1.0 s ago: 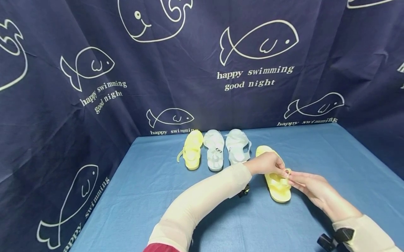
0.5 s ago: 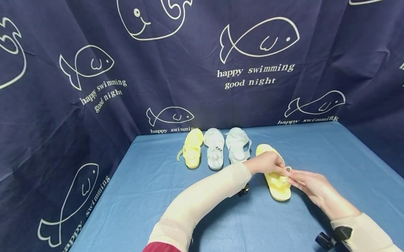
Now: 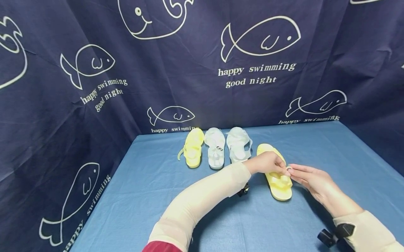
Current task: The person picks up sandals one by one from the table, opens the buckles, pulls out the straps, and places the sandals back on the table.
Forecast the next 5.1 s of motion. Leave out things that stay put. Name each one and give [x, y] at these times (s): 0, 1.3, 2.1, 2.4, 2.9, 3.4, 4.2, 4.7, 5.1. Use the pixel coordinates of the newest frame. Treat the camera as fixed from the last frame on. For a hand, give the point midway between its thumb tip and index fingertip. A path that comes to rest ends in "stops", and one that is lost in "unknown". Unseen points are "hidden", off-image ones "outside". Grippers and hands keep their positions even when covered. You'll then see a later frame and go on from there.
right hand: [293, 169] [291, 168] [295, 177] [295, 179] [296, 182] [293, 170] [289, 171] stops

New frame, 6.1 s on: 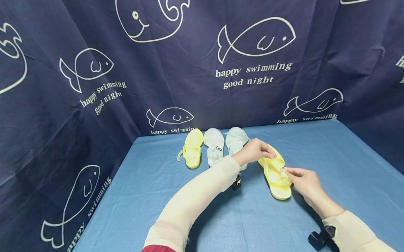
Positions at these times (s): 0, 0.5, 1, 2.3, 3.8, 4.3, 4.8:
left hand: [280, 157] [275, 152] [275, 151] [272, 144] [269, 149] [272, 151] [275, 154]

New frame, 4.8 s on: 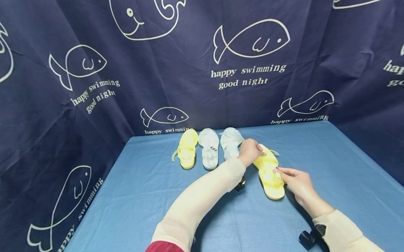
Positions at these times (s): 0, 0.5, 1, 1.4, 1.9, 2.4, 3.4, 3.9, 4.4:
left hand: [269, 154] [271, 153] [271, 152] [271, 152] [270, 151] [271, 152] [268, 161] [265, 170] [268, 178]
right hand: [280, 169] [279, 169] [279, 169] [281, 170] [282, 171] [282, 173] [285, 177] [285, 184] [285, 187]

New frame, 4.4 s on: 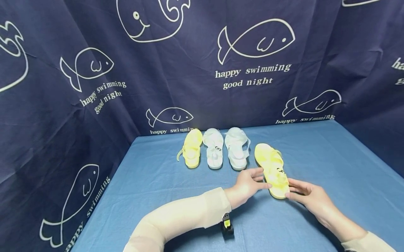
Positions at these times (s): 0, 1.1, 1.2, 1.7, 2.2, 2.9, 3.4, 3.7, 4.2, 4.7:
yellow sandal: [273, 171] [273, 170] [273, 170] [272, 168] [271, 165] [267, 160] [266, 156] [265, 153] [264, 151] [263, 148]
left hand: [273, 177] [276, 185] [275, 184] [275, 181] [275, 177] [272, 171] [270, 165] [270, 162] [268, 161] [267, 158]
right hand: [290, 187] [290, 188] [289, 187] [288, 185] [287, 181] [282, 175] [280, 170] [279, 167] [278, 163] [277, 161]

